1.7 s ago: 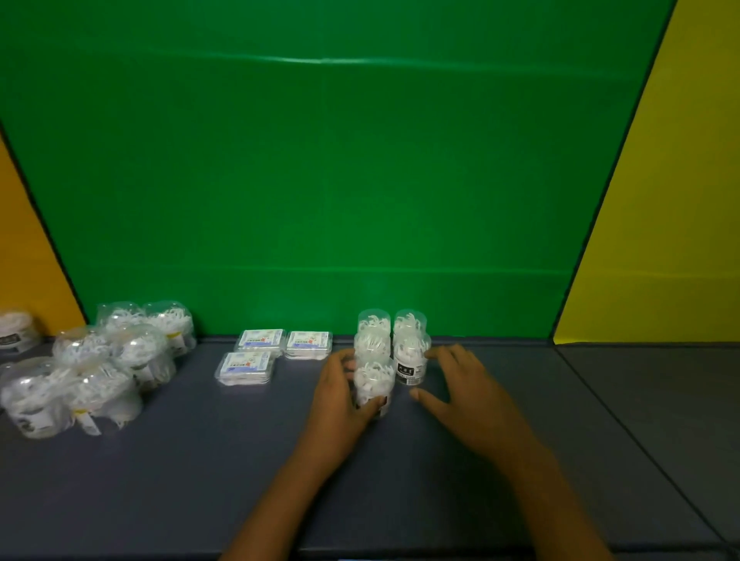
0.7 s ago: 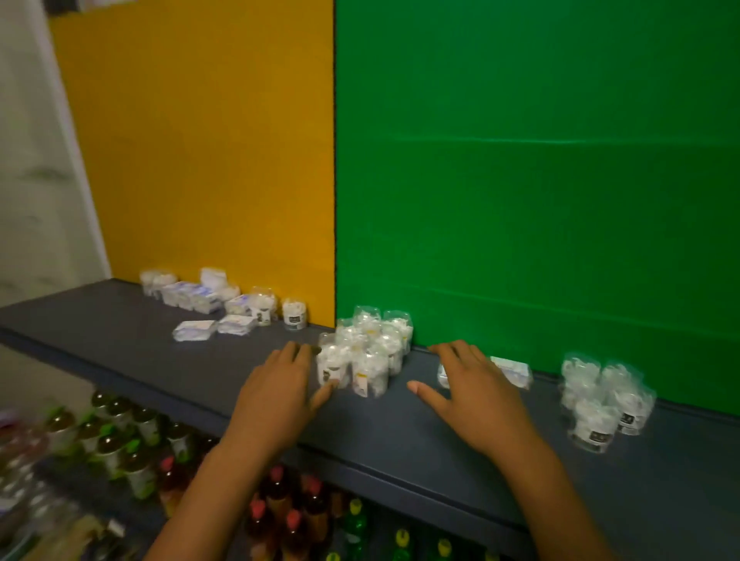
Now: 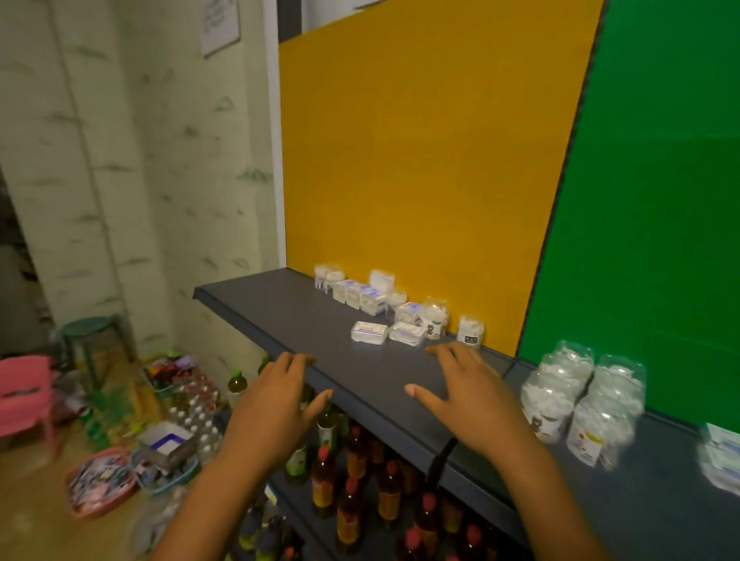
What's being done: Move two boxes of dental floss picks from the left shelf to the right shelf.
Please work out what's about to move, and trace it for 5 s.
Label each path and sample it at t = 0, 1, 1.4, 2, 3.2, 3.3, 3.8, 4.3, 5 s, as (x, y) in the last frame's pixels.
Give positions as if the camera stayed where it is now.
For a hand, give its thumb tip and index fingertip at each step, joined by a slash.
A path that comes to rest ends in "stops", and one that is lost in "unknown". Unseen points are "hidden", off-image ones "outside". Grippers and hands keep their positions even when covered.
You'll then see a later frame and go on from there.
flat clear floss pick box: (370, 333) (370, 333) (377, 342) (376, 312) (437, 345) (459, 368) (609, 466) outside outside
flat clear floss pick box: (407, 334) (407, 334) (405, 331) (409, 336) (530, 383) (567, 425) outside outside outside
left hand: (335, 386)/(319, 352) (362, 327)/(360, 304) (362, 334)/(367, 311) (360, 312)/(359, 289) (412, 353)/(417, 315) (432, 378)/(439, 334) (577, 482)/(590, 420) (722, 476)/(734, 416) (739, 497)/outside
right hand: (406, 379)/(425, 342) (396, 319)/(412, 301) (392, 317)/(409, 302) (397, 329)/(414, 313) (509, 399)/(540, 366) (546, 442)/(582, 406) outside outside outside

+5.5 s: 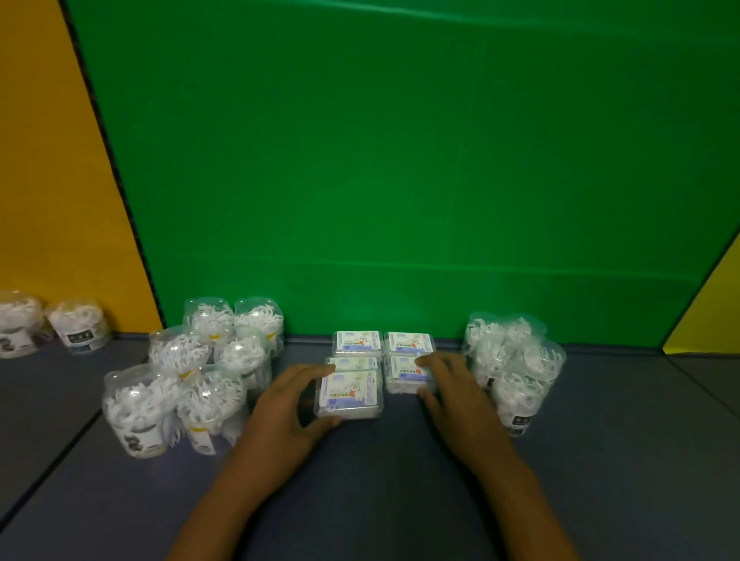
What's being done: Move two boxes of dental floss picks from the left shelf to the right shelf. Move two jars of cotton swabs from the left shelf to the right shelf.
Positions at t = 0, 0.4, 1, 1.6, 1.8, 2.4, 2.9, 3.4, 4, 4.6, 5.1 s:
flat clear floss pick box: (349, 393) (349, 410) stops
left hand: (340, 418)/(337, 367) (340, 436)/(338, 384) (335, 428)/(326, 380) outside outside unknown
right hand: (423, 386)/(418, 357) (414, 375)/(420, 351) (399, 370)/(409, 337) (195, 473)/(230, 403) outside/(65, 506) outside outside outside outside outside outside

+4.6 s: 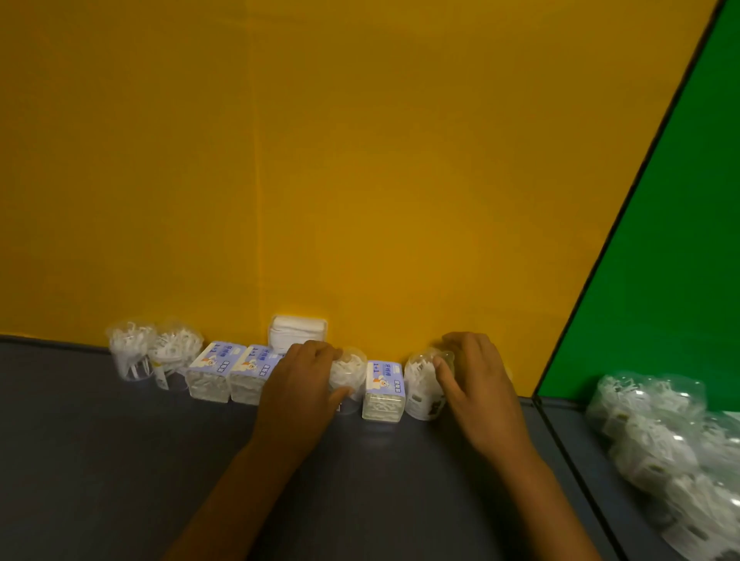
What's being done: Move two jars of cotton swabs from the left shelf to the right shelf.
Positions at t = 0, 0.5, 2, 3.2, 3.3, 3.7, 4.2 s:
small clear jar with black label: (348, 377) (347, 361) outside outside outside outside outside
large clear jar with cartoon label: (425, 385) (430, 382) outside (672, 552) (631, 517) stops
left hand: (352, 381)/(337, 343) (363, 372)/(336, 321) outside outside outside outside outside
right hand: (437, 358)/(443, 341) (424, 373)/(435, 338) outside outside outside outside outside

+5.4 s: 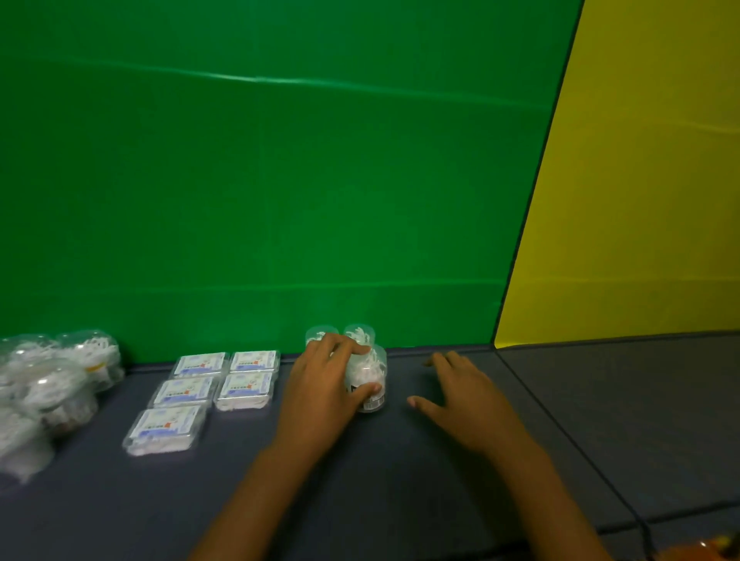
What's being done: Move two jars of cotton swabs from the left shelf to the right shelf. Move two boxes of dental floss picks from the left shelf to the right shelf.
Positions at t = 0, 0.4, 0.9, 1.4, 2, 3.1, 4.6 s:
small clear jar with black label: (367, 379) (364, 398) stops
left hand: (378, 388)/(364, 350) (376, 414)/(361, 376) (307, 401)/(288, 363) outside unknown
right hand: (405, 393)/(422, 356) (399, 390)/(409, 356) (362, 382)/(372, 342) (63, 494)/(108, 403) outside outside outside

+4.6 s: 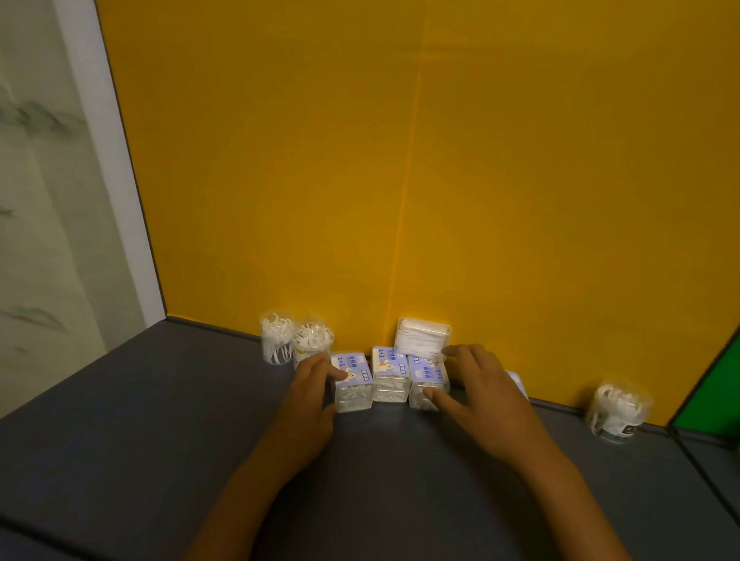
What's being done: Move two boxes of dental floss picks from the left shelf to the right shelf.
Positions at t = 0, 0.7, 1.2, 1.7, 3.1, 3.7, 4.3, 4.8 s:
blue-labelled floss pick double box: (351, 382) (358, 398) (379, 391) (424, 377) hidden outside outside hidden
blue-labelled floss pick double box: (518, 384) (508, 392) (500, 398) (497, 390) hidden hidden hidden hidden
left hand: (338, 407)/(345, 379) (350, 427)/(336, 369) (383, 418)/(368, 360) (429, 402)/(400, 348) unknown
right hand: (426, 385)/(440, 346) (439, 379)/(457, 345) (491, 376)/(505, 351) (476, 402)/(519, 393) unknown

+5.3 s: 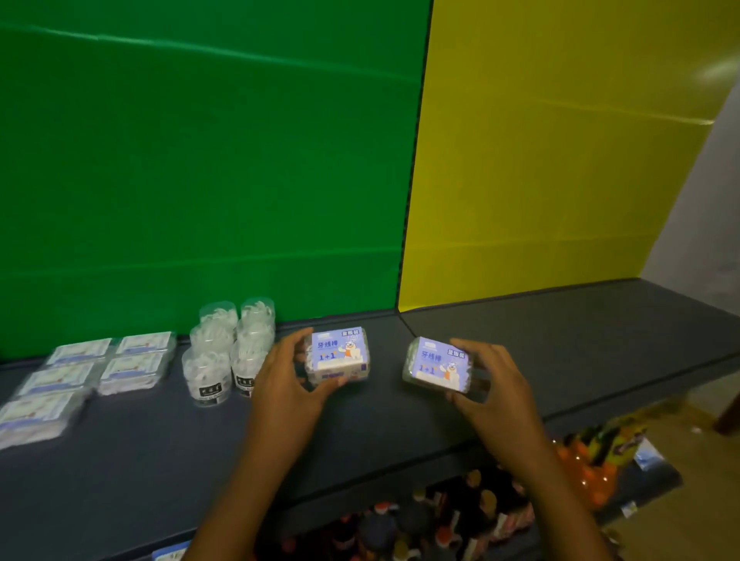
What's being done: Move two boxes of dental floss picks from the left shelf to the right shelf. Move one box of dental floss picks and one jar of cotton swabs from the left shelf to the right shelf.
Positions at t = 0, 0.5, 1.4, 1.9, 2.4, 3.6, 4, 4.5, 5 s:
blue-labelled floss pick double box: (338, 356) (339, 312) (328, 316) (325, 319) (325, 319) hidden hidden hidden hidden
blue-labelled floss pick double box: (439, 364) (399, 290) (368, 300) (362, 310) (362, 305) hidden hidden hidden hidden
left hand: (342, 381)/(314, 332) (340, 326)/(318, 295) (332, 325)/(299, 299) (336, 331)/(316, 310) (297, 325)/(270, 296) unknown
right hand: (452, 396)/(449, 346) (410, 311)/(405, 274) (375, 311)/(375, 286) (372, 315)/(368, 298) (349, 302)/(347, 277) outside unknown

